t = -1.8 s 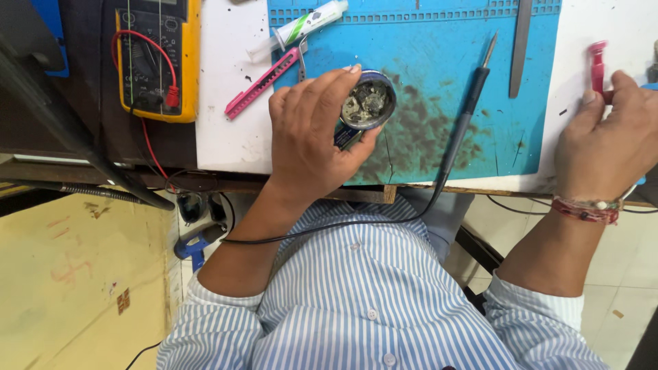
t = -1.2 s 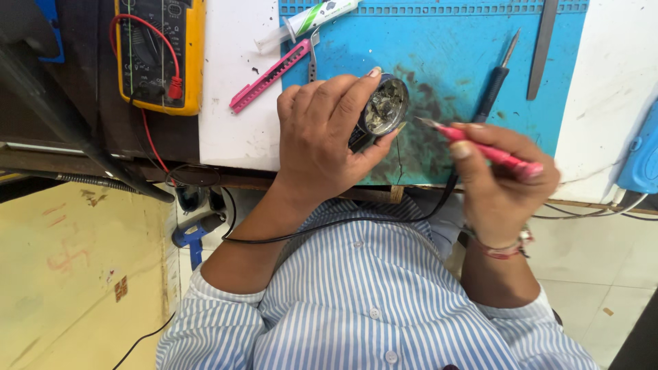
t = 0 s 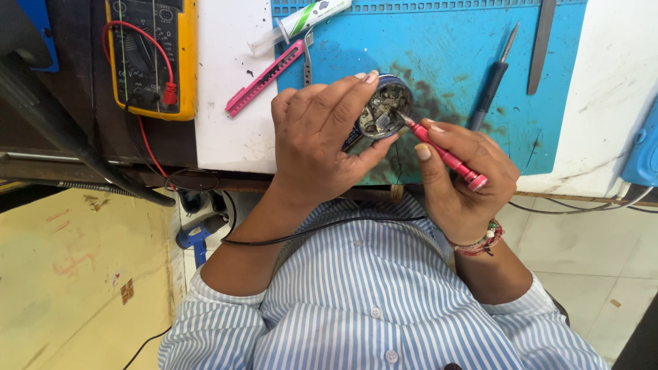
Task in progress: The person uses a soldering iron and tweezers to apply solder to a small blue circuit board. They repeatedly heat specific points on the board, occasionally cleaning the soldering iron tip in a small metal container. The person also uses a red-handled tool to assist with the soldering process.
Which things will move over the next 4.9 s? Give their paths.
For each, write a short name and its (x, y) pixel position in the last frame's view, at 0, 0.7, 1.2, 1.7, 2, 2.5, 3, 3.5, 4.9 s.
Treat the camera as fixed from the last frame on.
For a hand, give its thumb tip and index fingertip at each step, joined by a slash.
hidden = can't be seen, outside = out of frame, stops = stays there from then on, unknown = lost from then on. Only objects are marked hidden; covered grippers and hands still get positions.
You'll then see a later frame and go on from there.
small round metal tin: (382, 107) (380, 107) (378, 103) (351, 29) stops
red-handled precision screwdriver: (441, 150) (447, 143) (457, 134) (485, 132) (454, 156) (350, 89) (356, 93) stops
black soldering iron: (487, 96) (487, 96) (487, 96) (487, 96) (487, 96) (492, 100) (529, 101) (467, 147) (435, 170)
left hand: (392, 134)/(370, 78) (392, 138)/(363, 80) (393, 136)/(357, 73) (369, 66)/outside (420, 153)/(444, 127) (374, 100)/(364, 85) (379, 99)/(367, 86) stops
right hand: (422, 143)/(432, 131) (431, 139)/(435, 123) (449, 134)/(448, 117) (492, 137)/(484, 116) (428, 154)/(452, 135) (453, 129)/(495, 101) (523, 123)/(515, 104) (467, 154)/(480, 131) (420, 156)/(433, 152)

